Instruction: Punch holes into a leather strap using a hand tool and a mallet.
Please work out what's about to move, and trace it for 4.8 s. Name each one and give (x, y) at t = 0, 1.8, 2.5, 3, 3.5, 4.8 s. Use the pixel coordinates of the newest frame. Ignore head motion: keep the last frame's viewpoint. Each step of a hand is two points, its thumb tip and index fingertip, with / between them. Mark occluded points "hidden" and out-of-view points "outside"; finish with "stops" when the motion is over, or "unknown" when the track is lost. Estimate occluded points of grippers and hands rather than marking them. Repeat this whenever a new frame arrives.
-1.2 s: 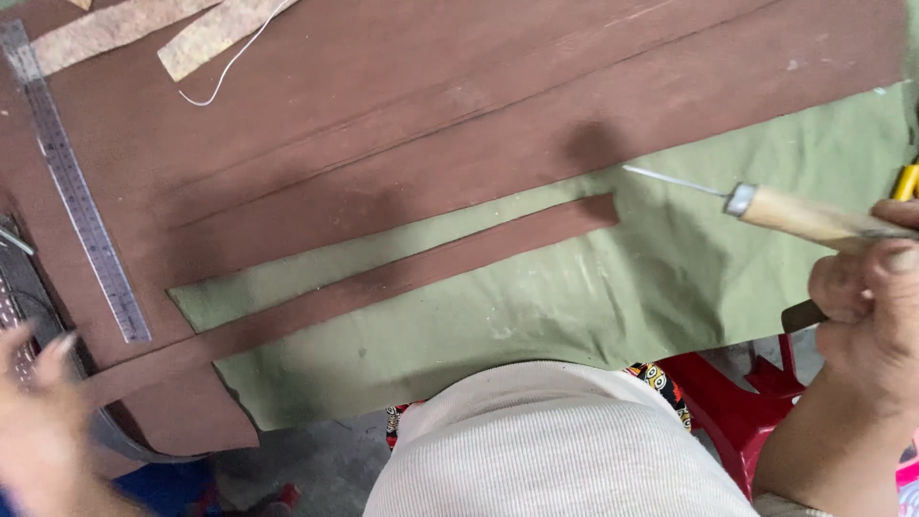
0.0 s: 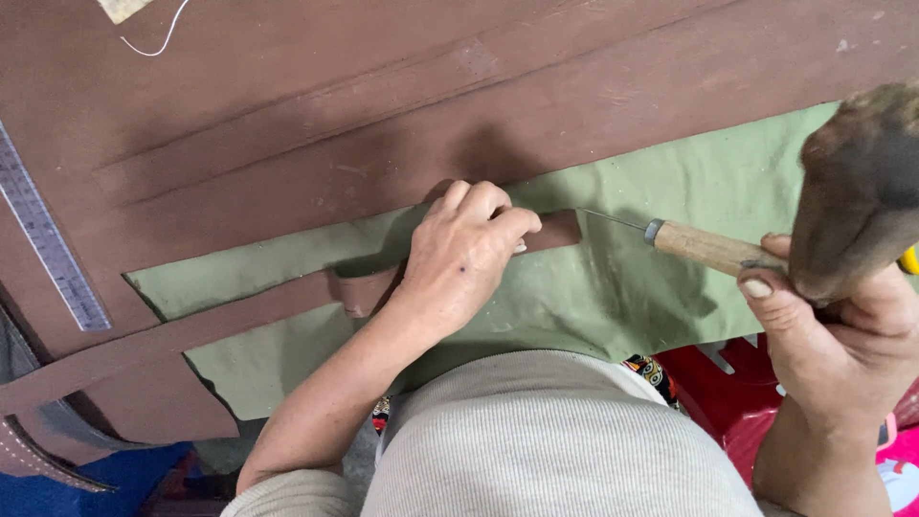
wooden-handled awl: (692, 244) hidden hidden (581, 214) (543, 207) (542, 206)
tapered brown mallet: (854, 208) hidden hidden (710, 190) (645, 149) (643, 149)
plain brown leather strap: (287, 300) (473, 239) (563, 208) (544, 198) (525, 204) (509, 211)
left hand: (505, 240)/(526, 231) (435, 231)/(439, 275) (353, 267)/(348, 233) (372, 255)/(346, 228) (392, 249)/(379, 226) (397, 250)/(380, 230)

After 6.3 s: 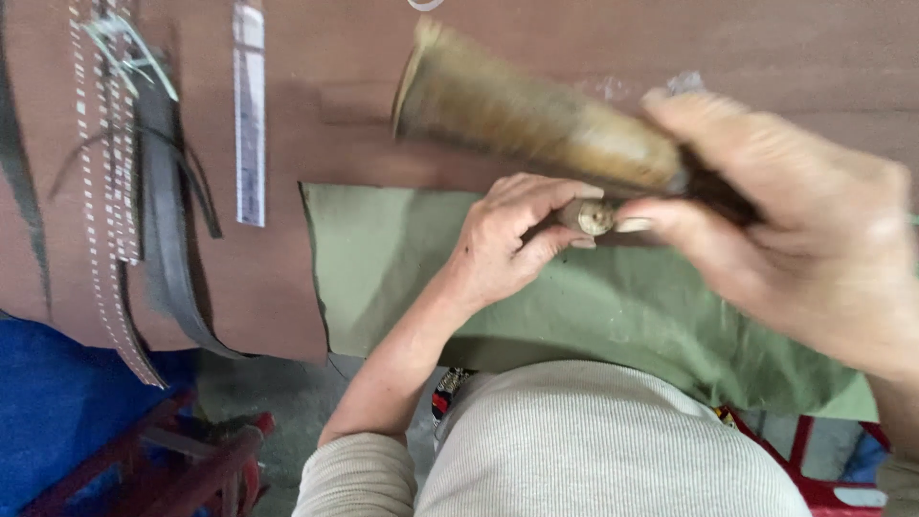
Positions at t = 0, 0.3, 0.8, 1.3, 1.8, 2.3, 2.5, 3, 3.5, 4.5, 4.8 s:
wooden-handled awl: (590, 217) (578, 224) (556, 212) (543, 213) (546, 226) (530, 201) (519, 202) (488, 202) (408, 181) (491, 207) (495, 212)
tapered brown mallet: (567, 126) (552, 185) (660, 128) (747, 180) (730, 184) (730, 187) (728, 186) (622, 250) (632, 248) (738, 224) (736, 225)
plain brown leather strap: (675, 230) (713, 223) stops
left hand: (588, 233)/(592, 193) (576, 225)/(581, 228) (562, 217)/(571, 192) (567, 228)/(579, 196) (553, 235)/(580, 205) (556, 218)/(555, 171) (544, 219)/(546, 205) (513, 220)/(517, 193) (429, 186)/(418, 165) (516, 219)/(501, 191) (522, 223)/(509, 197)
right hand: (627, 225)/(659, 101) (646, 231)/(643, 190) (762, 257)/(826, 135) (697, 220)/(696, 224) (689, 219)/(684, 222) (690, 224)/(687, 223) (689, 223)/(686, 222) (668, 308)/(665, 258) (674, 307)/(671, 253) (759, 273)/(753, 228) (757, 273)/(750, 230)

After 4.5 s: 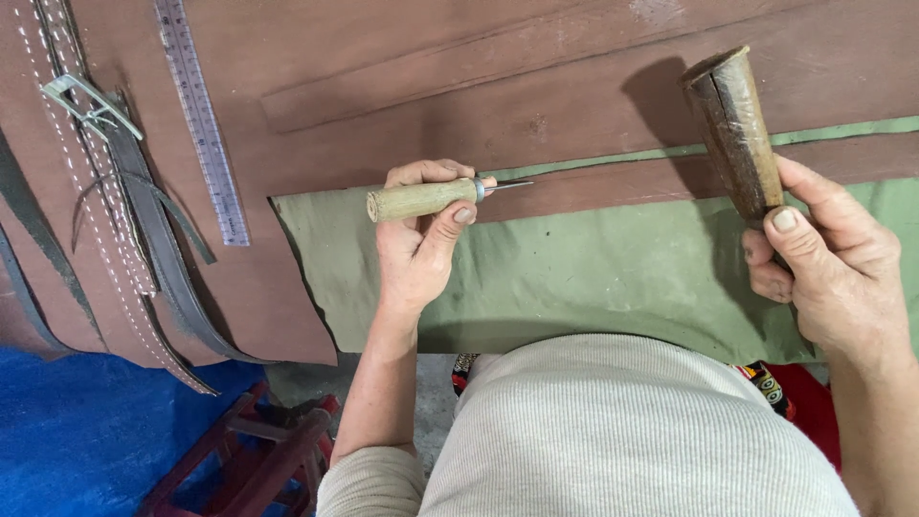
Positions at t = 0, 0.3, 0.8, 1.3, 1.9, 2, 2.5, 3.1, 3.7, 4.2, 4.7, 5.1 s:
wooden-handled awl: (438, 197) (441, 202) (434, 200) (441, 205) (471, 214) (494, 207) (517, 150) (487, 168) (491, 166) (497, 168) (496, 135) (483, 152)
tapered brown mallet: (747, 158) (745, 160) (747, 157) (742, 157) (734, 153) (725, 123) (682, 75) (436, 47) (419, 98) (422, 201) (548, 94) (671, 82)
left hand: (467, 205)/(448, 176) (473, 209)/(454, 182) (463, 210)/(442, 179) (472, 216)/(452, 187) (505, 218)/(498, 196) (501, 203)/(517, 179) (529, 180)/(522, 141) (527, 202)/(498, 180) (513, 206)/(511, 165) (524, 198)/(497, 205) (512, 180)/(517, 128) (500, 195)/(483, 159)
right hand: (775, 215)/(768, 159) (774, 215)/(766, 162) (776, 215)/(772, 163) (773, 216)/(762, 163) (763, 216)/(762, 164) (755, 194)/(755, 148) (704, 164)/(743, 63) (498, 147)/(533, 130) (631, 190)/(526, 149) (580, 270)/(511, 198) (624, 236)/(640, 99) (692, 177)/(695, 99)

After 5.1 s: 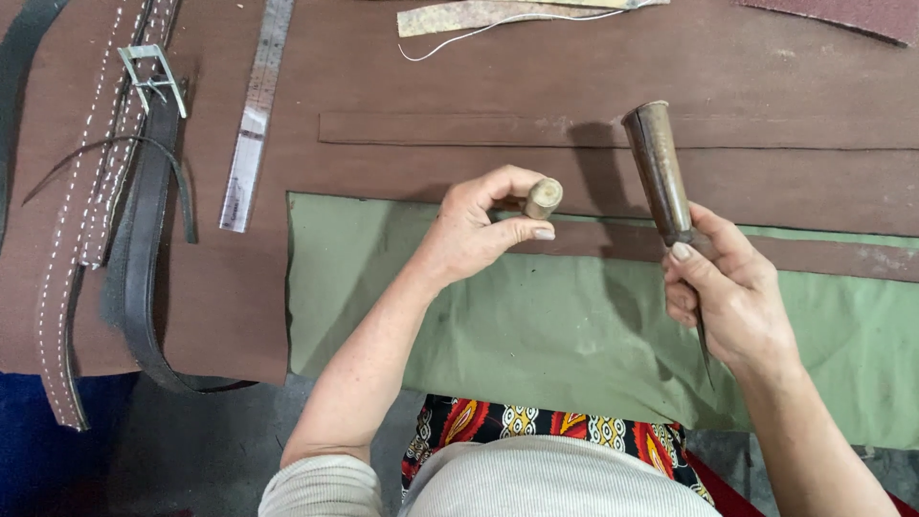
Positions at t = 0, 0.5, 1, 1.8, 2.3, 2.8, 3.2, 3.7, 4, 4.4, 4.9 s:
wooden-handled awl: (541, 201) (519, 175) (547, 133) (536, 122) (498, 142) (470, 112) (521, 159) (523, 165) (526, 169) stops
tapered brown mallet: (663, 190) (646, 190) (646, 192) (593, 257) (588, 266) (634, 247) (696, 227) stops
left hand: (550, 232)/(545, 202) (531, 206)/(542, 160) (537, 193)/(513, 178) (548, 144)/(509, 154) (535, 173)/(500, 159) (495, 143)/(488, 93) (536, 196)/(544, 163) (529, 206)/(546, 169) (533, 208)/(546, 174) stops
right hand: (677, 251)/(676, 206) (659, 249)/(653, 210) (657, 251)/(650, 213) (634, 320)/(633, 261) (629, 318)/(624, 265) (669, 312)/(665, 257) (708, 280)/(702, 242) stops

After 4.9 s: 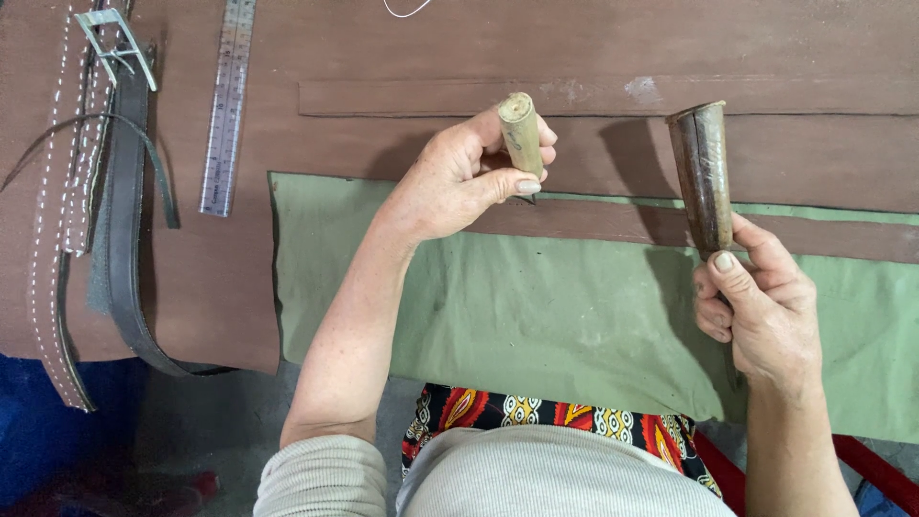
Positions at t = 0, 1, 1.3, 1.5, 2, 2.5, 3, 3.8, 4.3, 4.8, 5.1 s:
wooden-handled awl: (523, 141) (544, 184) (545, 175) (543, 166) (544, 171) (552, 173) (544, 158) (634, 128) (655, 148) (457, 120) (350, 113)
tapered brown mallet: (707, 194) (561, 152) (546, 113) (656, 84) (833, 83) (736, 157) (672, 263) (610, 270) (596, 274) stops
left hand: (533, 183)/(545, 145) (556, 203)/(537, 197) (549, 206)/(540, 198) (544, 204)/(523, 197) (546, 208)/(564, 172) (554, 209)/(585, 150) (554, 209)/(532, 168) (629, 155)/(624, 126) (641, 187)/(632, 155) (492, 135)/(465, 105) (364, 114)/(350, 73)
right hand: (719, 256)/(717, 210) (660, 236)/(651, 128) (682, 230)/(687, 108) (725, 209)/(759, 81) (831, 217)/(830, 152) (744, 281)/(757, 185) (688, 335)/(677, 291) (650, 350)/(653, 281) (634, 345)/(632, 278) (634, 337)/(632, 272) (636, 334)/(633, 273)

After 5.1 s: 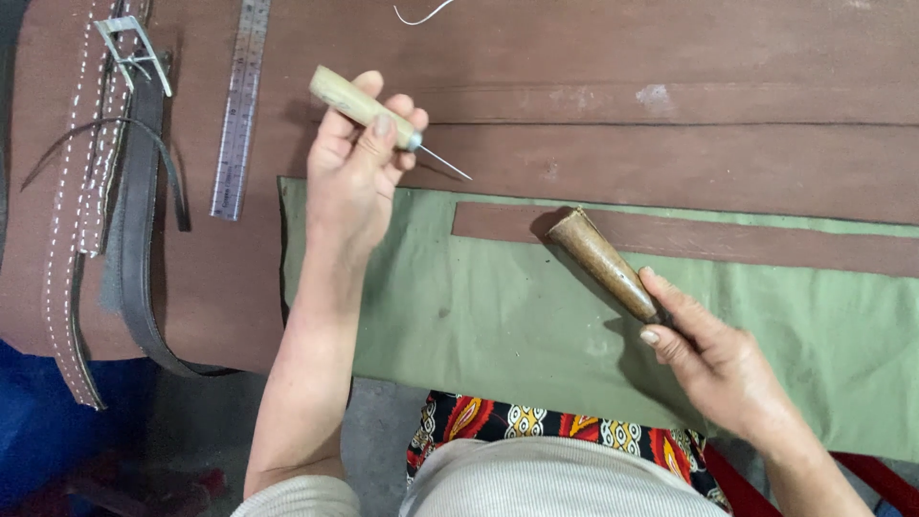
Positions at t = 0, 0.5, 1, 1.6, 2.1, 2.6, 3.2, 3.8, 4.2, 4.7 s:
wooden-handled awl: (376, 118) (484, 150) (488, 153) (492, 156) (532, 178) (569, 184) (552, 187) (558, 209) (561, 195) (495, 154)
tapered brown mallet: (612, 271) (746, 258) (734, 259) (730, 259) (725, 253) (639, 65) (634, 157) (592, 174) (679, 275) (668, 285)
left hand: (390, 119)/(376, 79) (502, 173)/(495, 108) (505, 174)/(501, 115) (511, 177)/(505, 118) (557, 206)/(558, 174) (573, 215)/(558, 206) (567, 213)/(563, 190) (576, 227)/(566, 206) (562, 228)/(576, 190) (539, 185)/(511, 160)
right hand: (652, 339)/(650, 278) (754, 330)/(777, 268) (745, 332)/(766, 269) (742, 334)/(762, 270) (740, 333)/(764, 264) (719, 272)/(740, 152) (726, 276)/(739, 162) (692, 269)/(693, 184) (740, 367)/(737, 295) (717, 358)/(714, 298)

